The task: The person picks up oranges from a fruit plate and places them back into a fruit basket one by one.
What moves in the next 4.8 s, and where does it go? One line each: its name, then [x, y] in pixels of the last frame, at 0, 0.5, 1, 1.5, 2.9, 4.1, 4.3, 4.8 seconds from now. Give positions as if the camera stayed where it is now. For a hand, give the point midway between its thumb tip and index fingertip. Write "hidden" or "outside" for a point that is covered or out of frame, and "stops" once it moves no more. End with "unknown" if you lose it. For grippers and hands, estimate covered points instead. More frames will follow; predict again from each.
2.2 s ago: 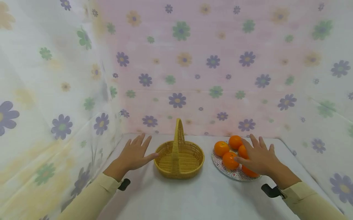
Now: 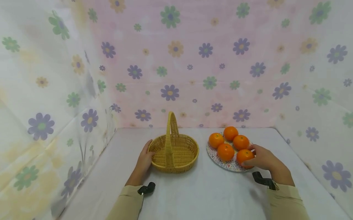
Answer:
orange: [245, 158] [247, 156] [244, 150] [232, 140] [197, 142] [162, 147] stops
right hand: [242, 158] [244, 155] [242, 150] [229, 141] [195, 142] [187, 154] stops

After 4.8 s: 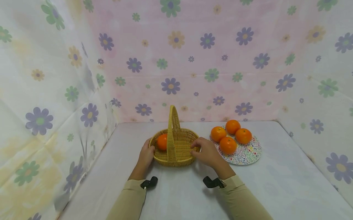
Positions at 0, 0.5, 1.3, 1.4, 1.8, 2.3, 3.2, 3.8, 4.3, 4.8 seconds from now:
right hand: [187, 150] [189, 147] [220, 136] [223, 136] [235, 133] [247, 134] [246, 138] [244, 139] [242, 138] [241, 139]

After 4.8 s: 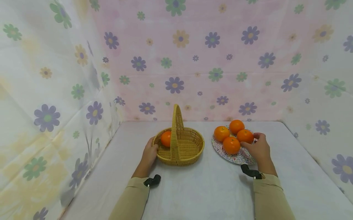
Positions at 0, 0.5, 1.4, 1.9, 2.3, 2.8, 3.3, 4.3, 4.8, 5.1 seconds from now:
orange: [245, 137] [244, 138] [248, 134] [247, 131] [245, 128] [236, 128] [228, 128] [208, 134] [200, 139] [198, 141]
right hand: [245, 139] [244, 139] [246, 133] [245, 129] [241, 126] [233, 126] [225, 127] [205, 134] [197, 138] [194, 140]

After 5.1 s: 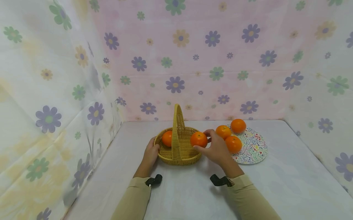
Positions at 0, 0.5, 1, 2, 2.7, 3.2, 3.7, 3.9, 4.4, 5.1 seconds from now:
orange: [199, 141] [194, 146] stops
right hand: [195, 140] [191, 145] [191, 146] [191, 147] [191, 147] [191, 147] [191, 147] [191, 147] [191, 147] [196, 144]

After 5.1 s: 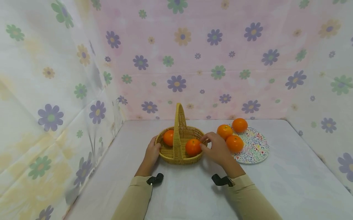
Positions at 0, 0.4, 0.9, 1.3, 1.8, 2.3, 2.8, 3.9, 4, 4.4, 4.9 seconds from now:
orange: [235, 144] [235, 144] [235, 144] [235, 144] [235, 144] [233, 143] [232, 143] [230, 141] [229, 139] [227, 136] [222, 135]
right hand: [197, 143] [207, 136] [220, 131] [227, 131] [227, 133] [226, 136] [225, 138] [221, 137] [220, 136] [217, 132] [214, 132]

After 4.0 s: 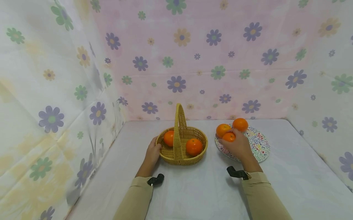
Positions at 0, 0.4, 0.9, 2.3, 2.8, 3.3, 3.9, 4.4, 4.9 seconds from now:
orange: [229, 139] [227, 136] [222, 135] [209, 138] [203, 141] [199, 144] [197, 145] [193, 146] [193, 147]
right hand: [221, 136] [217, 132] [214, 133] [201, 136] [194, 140] [190, 143] [188, 143] [185, 145] [186, 146]

